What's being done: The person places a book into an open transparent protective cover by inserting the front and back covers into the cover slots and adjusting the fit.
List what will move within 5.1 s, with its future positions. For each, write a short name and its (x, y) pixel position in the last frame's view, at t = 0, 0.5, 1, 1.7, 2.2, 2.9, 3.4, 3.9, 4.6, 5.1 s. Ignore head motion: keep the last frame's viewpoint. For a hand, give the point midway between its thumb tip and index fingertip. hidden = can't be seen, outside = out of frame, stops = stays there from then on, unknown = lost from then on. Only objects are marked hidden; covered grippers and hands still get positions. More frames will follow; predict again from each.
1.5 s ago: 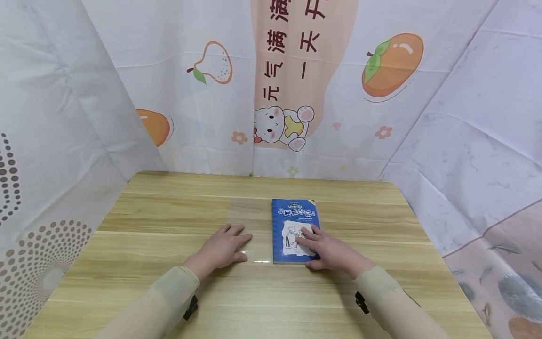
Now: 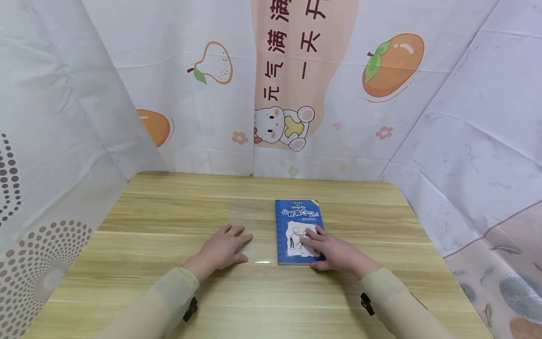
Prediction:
left hand: (254, 250) (255, 253) (255, 258) (242, 255) (238, 252) stops
right hand: (311, 255) (312, 255) (316, 257) (317, 258) (320, 251) (326, 237) (327, 229) (324, 225) (309, 227) (302, 227)

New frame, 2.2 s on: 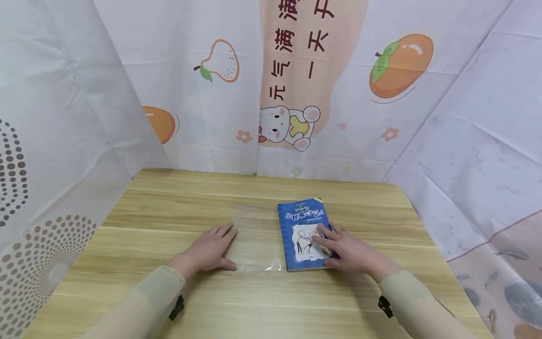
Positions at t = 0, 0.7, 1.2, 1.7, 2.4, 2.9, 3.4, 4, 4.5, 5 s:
right hand: (323, 252) (329, 238) (330, 230) (327, 226) (313, 227) (306, 227) (297, 229) (290, 231) (286, 233) (282, 236)

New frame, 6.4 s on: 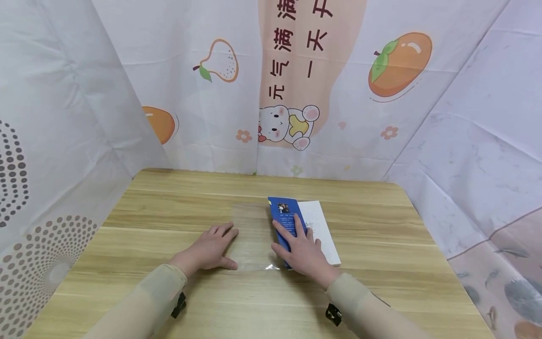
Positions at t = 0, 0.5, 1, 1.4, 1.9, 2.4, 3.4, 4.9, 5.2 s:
right hand: (278, 234) (276, 236) (276, 236) (275, 239) (276, 240) (277, 240) (281, 241) (291, 230) (293, 228)

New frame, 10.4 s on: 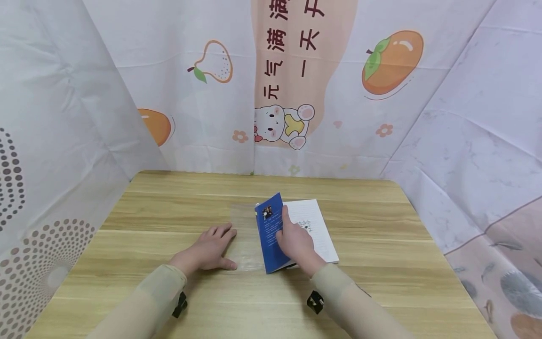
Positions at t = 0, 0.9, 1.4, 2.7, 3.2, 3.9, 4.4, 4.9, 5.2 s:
right hand: (288, 220) (292, 229) (286, 234) (289, 228) stops

